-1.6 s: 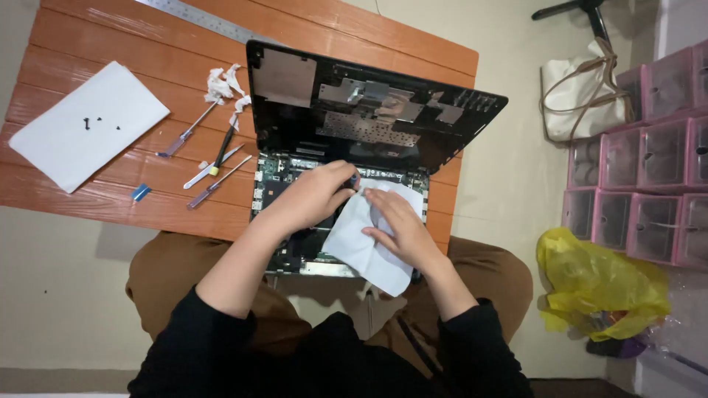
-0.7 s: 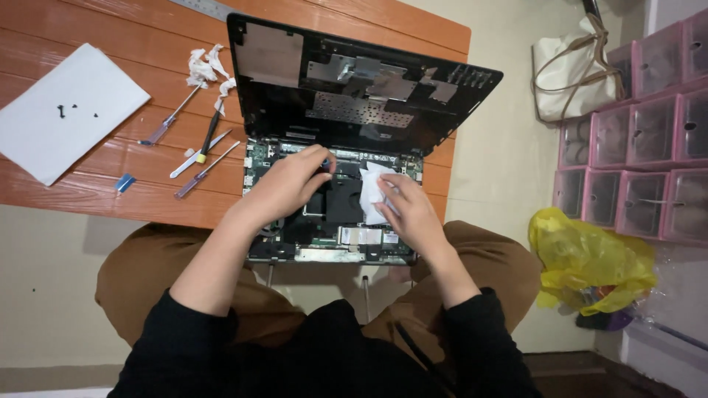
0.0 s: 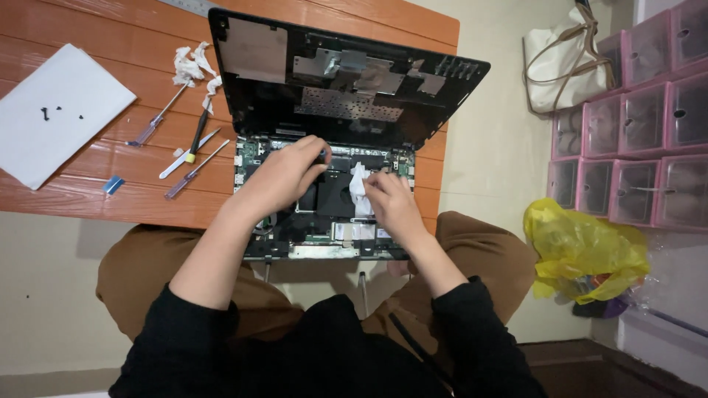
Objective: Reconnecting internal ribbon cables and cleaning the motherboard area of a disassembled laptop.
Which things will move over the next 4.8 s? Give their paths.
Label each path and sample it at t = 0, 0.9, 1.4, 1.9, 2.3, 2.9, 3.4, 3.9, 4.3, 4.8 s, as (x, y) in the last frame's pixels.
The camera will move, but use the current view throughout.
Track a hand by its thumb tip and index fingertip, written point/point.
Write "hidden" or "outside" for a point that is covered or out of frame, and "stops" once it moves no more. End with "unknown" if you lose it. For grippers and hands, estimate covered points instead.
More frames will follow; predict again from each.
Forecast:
white tissue: (361, 190) (365, 185) (357, 190) (340, 229) (338, 215) (360, 212) (391, 190) (356, 178) (343, 179) (406, 178)
right hand: (366, 187)/(361, 189) (376, 188)/(375, 184) (362, 213)/(366, 210) (352, 239)/(353, 239) (355, 216)/(349, 215) (376, 218)/(369, 213) (397, 199)/(394, 194) (370, 186)/(361, 181) (360, 188)/(345, 178) (417, 176)/(404, 170)

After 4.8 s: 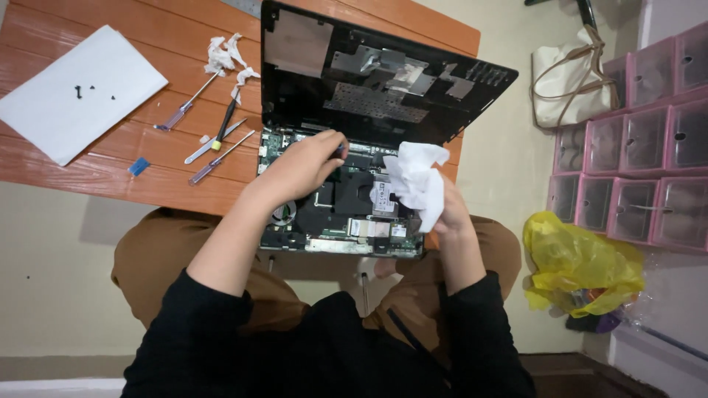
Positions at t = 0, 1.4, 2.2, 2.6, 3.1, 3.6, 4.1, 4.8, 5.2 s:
white tissue: (417, 180) (374, 188) (381, 191) (382, 201) (380, 213) (394, 192) (388, 189) (372, 198) (376, 203)
left hand: (339, 163)/(347, 144) (338, 163)/(344, 151) (337, 164)/(340, 155) (337, 165)/(341, 149) (337, 163)/(338, 157) (337, 159)/(338, 157) (337, 161)/(339, 157) stops
right hand: (428, 179)/(416, 172) (383, 199)/(374, 182) (386, 201)/(376, 180) (393, 201)/(389, 199) (383, 217)/(383, 218) (399, 195)/(385, 192) (397, 192)/(381, 184) (375, 206)/(363, 191) (380, 207)/(362, 199)

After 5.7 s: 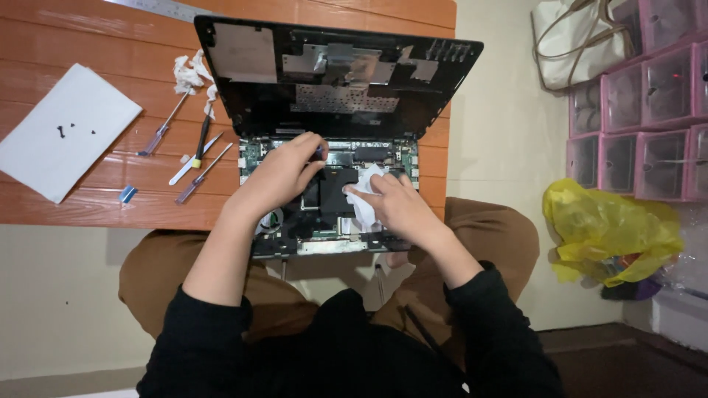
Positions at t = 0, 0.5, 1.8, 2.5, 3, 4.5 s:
white tissue: (364, 196) (407, 189) (368, 256) (352, 218) (352, 226) (340, 237)
black ribbon cable with blue tab: (320, 153) (319, 151) (362, 153) (365, 160) (374, 161) (377, 165)
left hand: (321, 164)/(324, 151) (322, 163)/(321, 156) (372, 164)/(366, 155) (376, 171)/(370, 166) stops
right hand: (374, 203)/(351, 186) (416, 180)/(404, 181) (375, 253)/(358, 238) (357, 209)/(356, 196) (362, 216)/(356, 195) (359, 247)/(346, 221)

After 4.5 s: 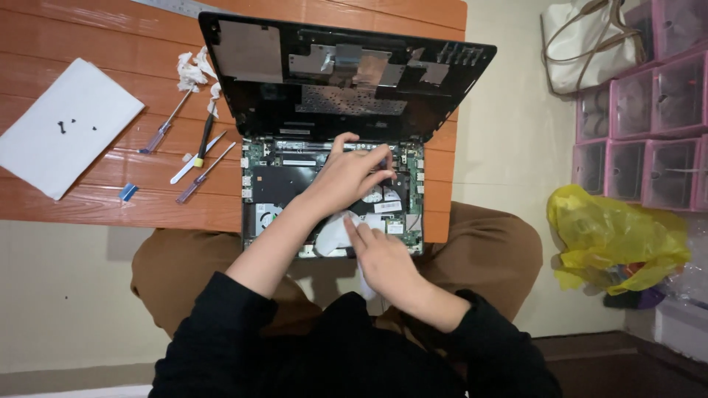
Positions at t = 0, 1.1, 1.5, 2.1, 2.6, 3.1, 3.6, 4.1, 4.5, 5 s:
white tissue: (346, 238) (360, 227) (350, 240) (351, 250) (479, 216) (463, 197) (462, 189) (465, 195) (427, 214) (384, 183)
black ribbon cable with blue tab: (386, 166) (389, 166) (388, 165) (382, 162) (329, 150) (326, 147) (328, 147) (327, 145) hidden hidden
left hand: (390, 175)/(384, 167) (389, 175)/(388, 166) (390, 175)/(385, 169) (387, 173)/(382, 167) (336, 163)/(337, 155) (325, 159)/(326, 152) (326, 156)/(326, 147) (327, 158)/(324, 149) (328, 159)/(325, 151) (329, 160)/(325, 156)
right hand: (365, 249)/(352, 222) (372, 211)/(377, 199) (361, 231)/(356, 217) (378, 239)/(359, 217) (478, 227)/(448, 206) (467, 200)/(444, 190) (493, 150)/(442, 180) (466, 165)/(452, 141) (437, 198)/(417, 205) (380, 189)/(381, 183)

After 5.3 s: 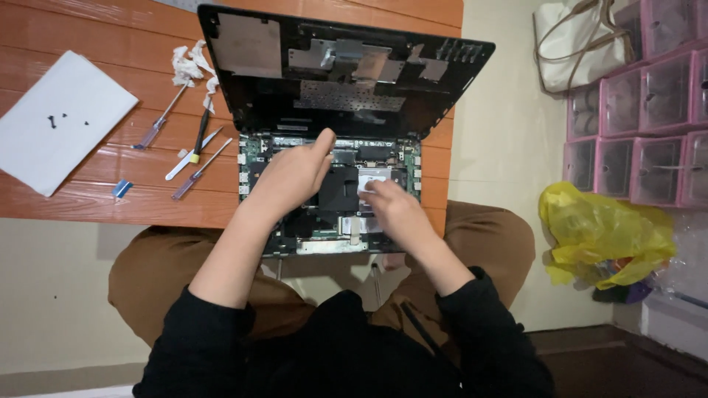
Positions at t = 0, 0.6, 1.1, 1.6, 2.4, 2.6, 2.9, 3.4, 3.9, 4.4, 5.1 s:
white tissue: (370, 192) (371, 180) (363, 209) (364, 206) (380, 203) (386, 185) (381, 208) (387, 208) (379, 208) (404, 174) (384, 186)
right hand: (371, 196)/(364, 196) (375, 181)/(371, 180) (369, 208)/(367, 211) (369, 205)/(369, 211) (385, 207)/(383, 209) (389, 193)/(386, 197) (390, 211)/(386, 212) (395, 210)/(390, 211) (385, 216)/(383, 219) (410, 184)/(404, 177) (385, 191)/(381, 190)

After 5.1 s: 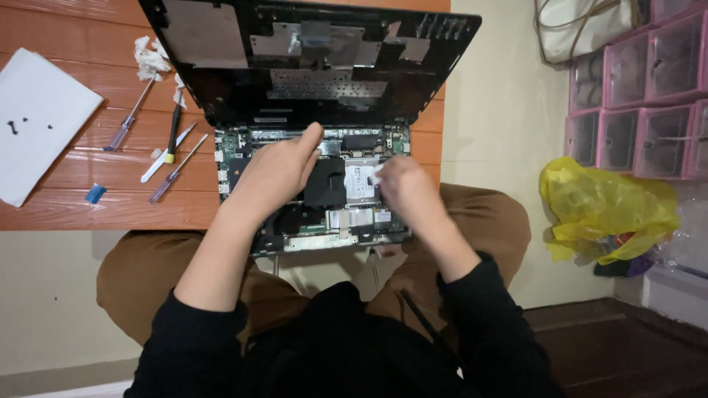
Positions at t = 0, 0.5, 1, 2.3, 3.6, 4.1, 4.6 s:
white tissue: (376, 176) (374, 137) (395, 133) (392, 132) (357, 170) (357, 160) (376, 161)
left hand: (314, 153)/(313, 150) (312, 153)/(311, 149) (314, 159)/(315, 145) (313, 157)/(311, 141) (312, 159)/(301, 159) (310, 155)/(301, 152) (312, 153)/(301, 152)
right hand: (377, 181)/(373, 180) (380, 147)/(371, 147) (394, 139)/(389, 135) (391, 135)/(385, 131) (368, 173)/(361, 170) (363, 165)/(356, 168) (381, 166)/(375, 167)

